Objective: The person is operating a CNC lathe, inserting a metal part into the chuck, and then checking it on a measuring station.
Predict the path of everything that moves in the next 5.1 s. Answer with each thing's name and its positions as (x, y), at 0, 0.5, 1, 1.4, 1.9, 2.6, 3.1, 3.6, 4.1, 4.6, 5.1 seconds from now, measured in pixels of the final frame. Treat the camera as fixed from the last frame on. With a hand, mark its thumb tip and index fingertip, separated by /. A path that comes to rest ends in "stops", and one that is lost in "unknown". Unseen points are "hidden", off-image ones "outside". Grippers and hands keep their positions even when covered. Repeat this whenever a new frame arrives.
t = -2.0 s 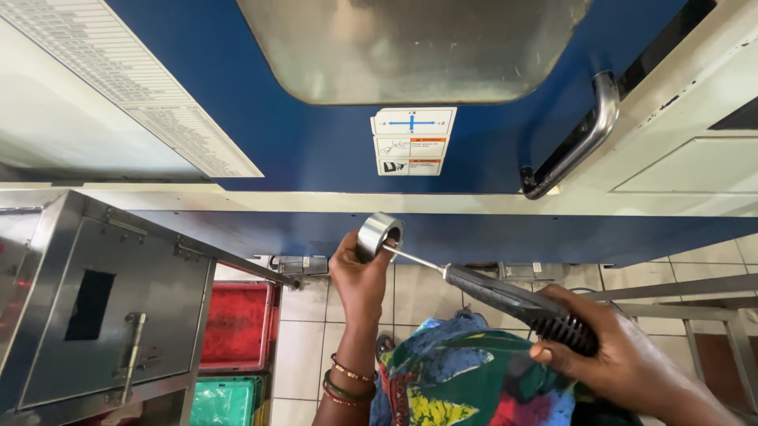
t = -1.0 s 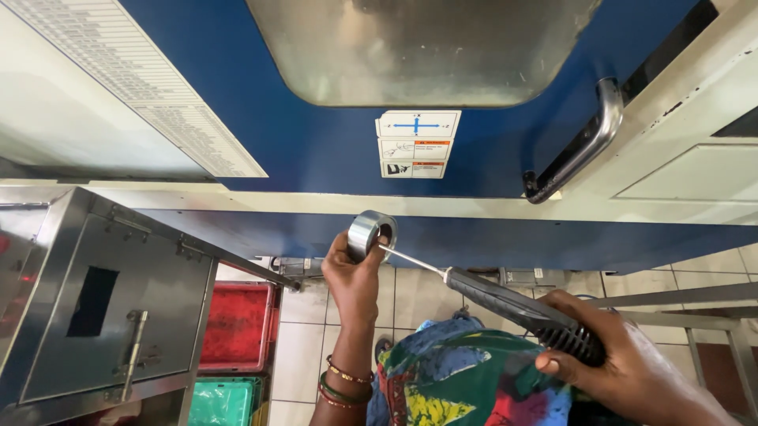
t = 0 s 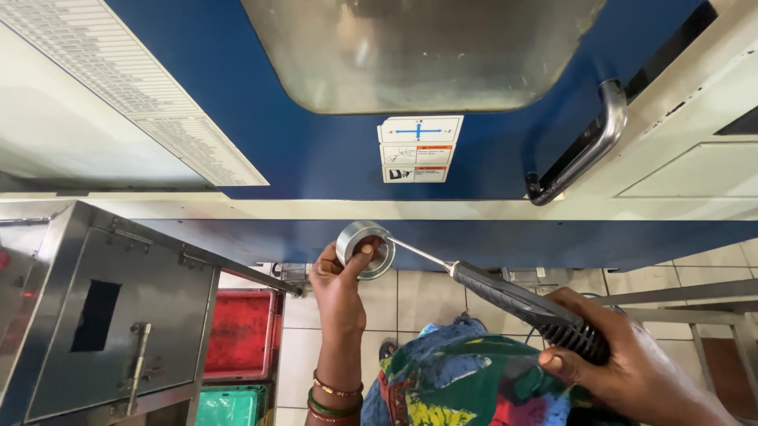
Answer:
shiny machined metal ring: (365, 248) (356, 245) (355, 242) (322, 282) (328, 302) (344, 423) outside outside outside outside outside
black air blow gun: (516, 302) (507, 319) (505, 313) (534, 307) (650, 249) (532, 192) hidden hidden hidden hidden hidden
left hand: (370, 249)/(365, 238) (356, 240)/(351, 231) (361, 244)/(354, 234) (328, 254)/(314, 247) (327, 275)/(330, 264) (353, 367)/(351, 362) outside outside outside outside outside
right hand: (538, 354)/(543, 312) (532, 366)/(538, 316) (540, 371)/(539, 309) (583, 347)/(588, 322) (648, 311)/(660, 281) (519, 217)/(527, 203) outside outside outside outside outside

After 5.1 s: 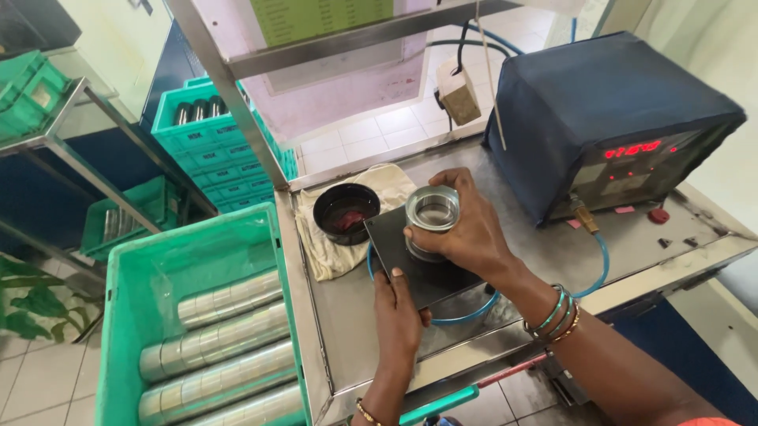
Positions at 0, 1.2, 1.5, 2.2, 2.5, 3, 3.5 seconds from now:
shiny machined metal ring: (432, 212) (433, 213) (437, 225) (426, 227) (426, 224) (461, 206) (278, 265)
left hand: (395, 267)/(406, 275) (396, 268)/(405, 278) (404, 271)/(411, 277) (393, 265)/(402, 277) (393, 264)/(404, 274) (420, 261)/(405, 254) (276, 259)/(279, 250)
right hand: (410, 232)/(439, 182) (408, 226)/(445, 182) (423, 251)/(433, 188) (428, 251)/(415, 194) (422, 253)/(414, 191) (445, 238)/(453, 177) (358, 338)/(344, 266)

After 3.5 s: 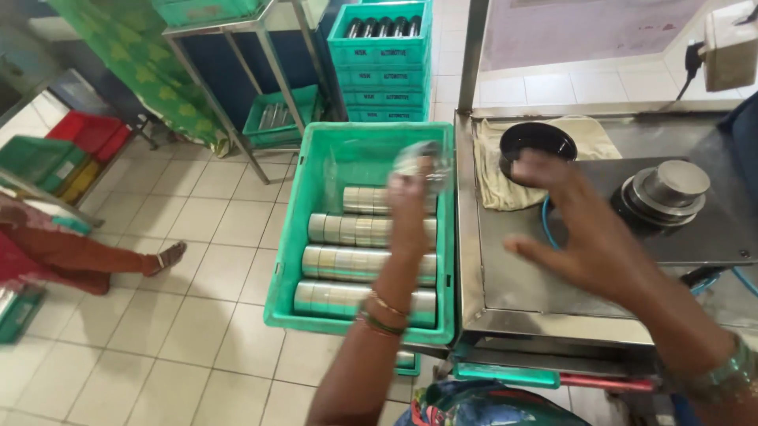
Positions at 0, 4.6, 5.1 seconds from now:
left hand: (425, 162)/(423, 156) outside outside

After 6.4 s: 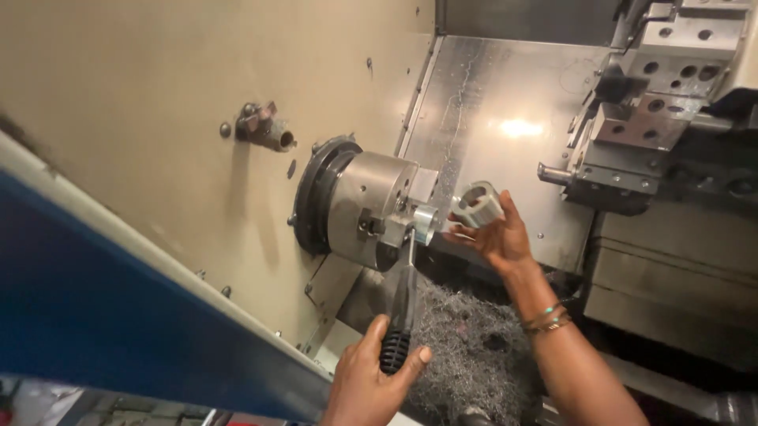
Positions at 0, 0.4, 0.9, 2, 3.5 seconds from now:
black air blow gun: (403, 310) (391, 330) (381, 342) (409, 319) (402, 302)
steel ring blank: (477, 205) (453, 177) (446, 169) (490, 226) (453, 250)
shiny machined metal ring: (425, 224) (425, 224) (418, 221) (467, 280) (447, 295)
left hand: (427, 352)/(391, 323) (412, 376)/(385, 348) (399, 391)/(376, 368) (431, 360)/(395, 327) (423, 333)/(389, 309)
right hand: (504, 195)/(463, 200) (485, 170)/(437, 171) (479, 162)/(430, 168) (517, 215)/(470, 222) (472, 240)/(450, 241)

